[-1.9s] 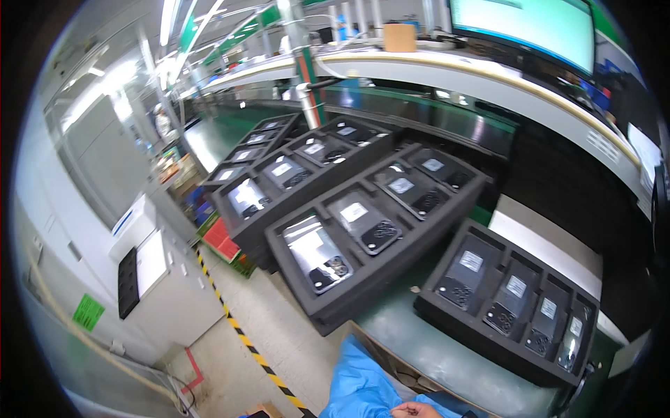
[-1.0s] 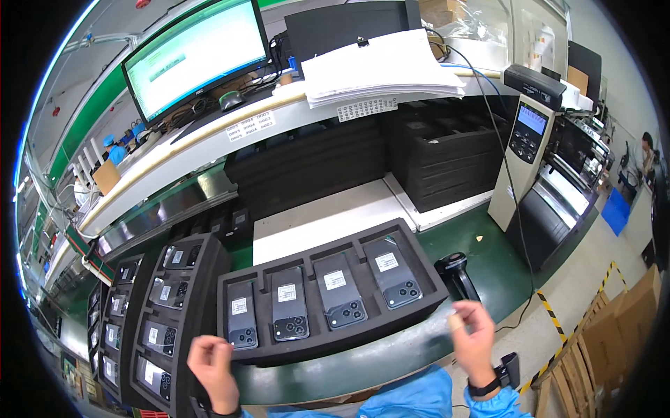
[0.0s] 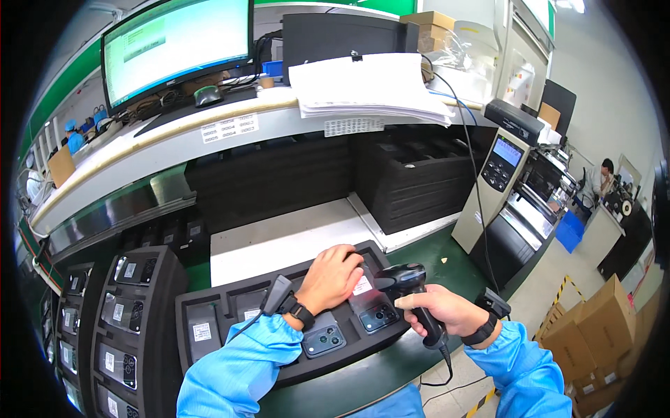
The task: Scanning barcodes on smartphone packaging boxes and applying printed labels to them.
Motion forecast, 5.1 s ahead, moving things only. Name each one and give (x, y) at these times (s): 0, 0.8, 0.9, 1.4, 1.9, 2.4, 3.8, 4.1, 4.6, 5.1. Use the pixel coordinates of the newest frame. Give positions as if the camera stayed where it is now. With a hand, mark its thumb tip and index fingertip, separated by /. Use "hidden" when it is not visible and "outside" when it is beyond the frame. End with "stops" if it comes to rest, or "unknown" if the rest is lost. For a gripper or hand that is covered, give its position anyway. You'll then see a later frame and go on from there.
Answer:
black handheld barcode scanner: (410, 289) (430, 267) (431, 267) (434, 268) (433, 264) (434, 263) (426, 277) stops
white printed label: hidden hidden hidden hidden hidden hidden (525, 203) (531, 197) (393, 300) hidden
left hand: (360, 270)/(360, 257) (377, 268)/(371, 254) (374, 261)/(367, 250) (374, 255)/(364, 246) (373, 255)/(365, 244) (373, 255)/(363, 244) (357, 264)/(349, 252) (358, 262)/(350, 251) (359, 263)/(354, 250) (352, 280)/(350, 255)
right hand: (400, 302)/(404, 309) (431, 277)/(434, 272) (430, 275)/(436, 269) (430, 276)/(441, 264) (428, 271)/(442, 264) (429, 271)/(442, 263) (515, 197)/(505, 204) (519, 202)/(516, 212) (400, 307)/(413, 318) (428, 288)/(440, 268)

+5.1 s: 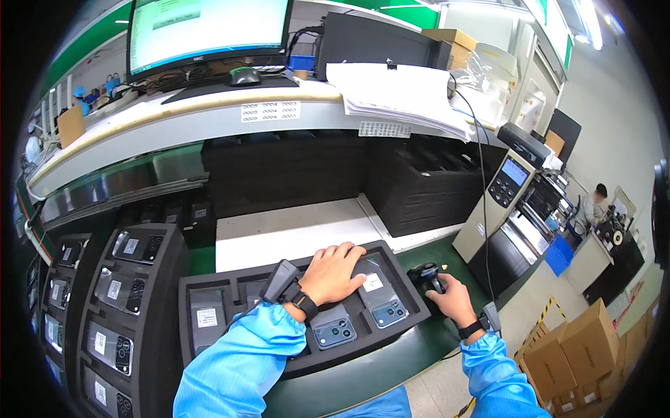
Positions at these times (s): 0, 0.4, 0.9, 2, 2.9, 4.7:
black handheld barcode scanner: (427, 278) (390, 294) (423, 268) (421, 276) (431, 273) (425, 280)
left hand: (360, 277)/(359, 253) (325, 275)/(326, 265) (343, 273)/(340, 268) (328, 271)/(319, 261) (338, 272)/(329, 262) (339, 263)/(333, 256)
right hand: (429, 292)/(440, 273) (382, 301)/(377, 302) (422, 282)/(419, 276) (419, 285)/(431, 277) (432, 282)/(444, 273) (516, 234)/(514, 231)

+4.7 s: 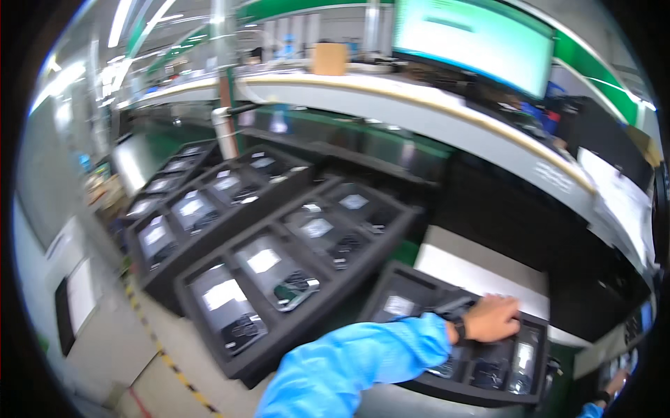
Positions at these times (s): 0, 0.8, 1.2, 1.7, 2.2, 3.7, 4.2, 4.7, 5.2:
dark smartphone in clear wrap: (489, 365) (478, 356) (478, 357) (485, 361) (489, 352) stops
white printed label: hidden hidden (584, 380) (499, 370) stops
black foam tray of phones: (382, 190) (382, 190) (382, 190) (382, 190) (382, 190) (382, 190) (382, 190) (366, 191) (371, 177)
left hand: (512, 322)/(510, 313) (496, 319)/(498, 311) (493, 318)/(496, 310) (503, 328)/(501, 316) (488, 320)/(491, 305) (466, 315)/(460, 310) (469, 313)/(464, 306) (469, 323)/(465, 314) (471, 324)/(474, 309)

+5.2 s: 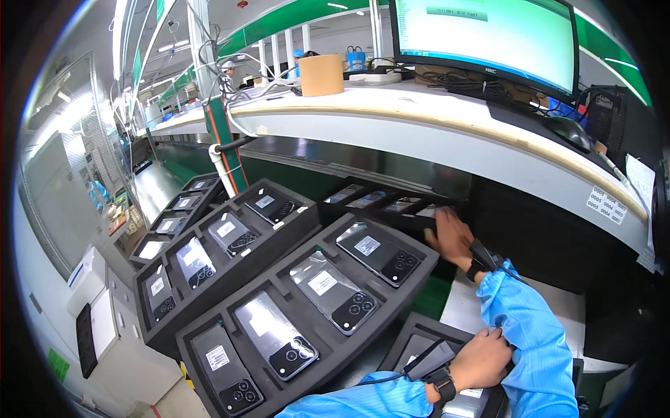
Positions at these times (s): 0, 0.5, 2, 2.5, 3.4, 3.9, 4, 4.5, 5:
dark smartphone in clear wrap: (466, 402) (466, 402) (466, 402) (473, 390) (467, 411) outside outside stops
black foam tray of phones: (389, 205) (376, 203) (288, 294) stops
left hand: (500, 367)/(505, 350) (499, 365)/(507, 349) (482, 347)/(477, 338) (470, 339)/(483, 330) (491, 346)/(506, 328) (500, 361)/(514, 342) (513, 370)/(521, 359) (525, 367)/(528, 363) (519, 367)/(521, 364)
right hand: (428, 231)/(437, 219) (408, 218)/(422, 195) (593, 368)/(593, 359) unknown

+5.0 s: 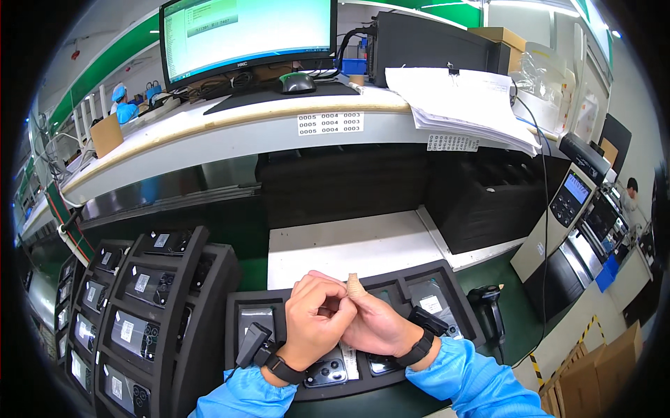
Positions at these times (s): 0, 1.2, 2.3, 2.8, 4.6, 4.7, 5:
black handheld barcode scanner: (488, 308) (488, 308) (488, 308) hidden (511, 281) (508, 283) (484, 290)
dark smartphone in clear wrap: (254, 327) (254, 327) (254, 327) (254, 327) (279, 359) (278, 357) (270, 355)
left hand: (345, 297)/(343, 295) (347, 299)/(346, 298) (340, 306)/(336, 304) (276, 261)/(274, 257) (291, 324)/(271, 288) stops
right hand: (350, 273)/(307, 278) (349, 274)/(325, 266) (346, 302)/(341, 283) (464, 299)/(467, 286) (501, 303)/(503, 287) (499, 303)/(501, 288) (482, 305)/(490, 297)

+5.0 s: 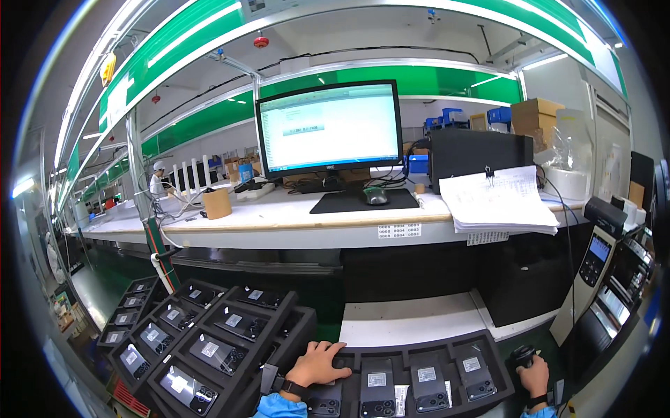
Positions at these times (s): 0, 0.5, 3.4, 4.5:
white printed label: hidden hidden (507, 330) (343, 403)
left hand: (349, 374)/(341, 346) (343, 360)/(340, 339) (347, 355)/(345, 341) (324, 393)/(310, 363)
right hand: (521, 372)/(529, 364) (531, 364)/(534, 354) (493, 354)/(488, 359) (504, 398)/(513, 379)

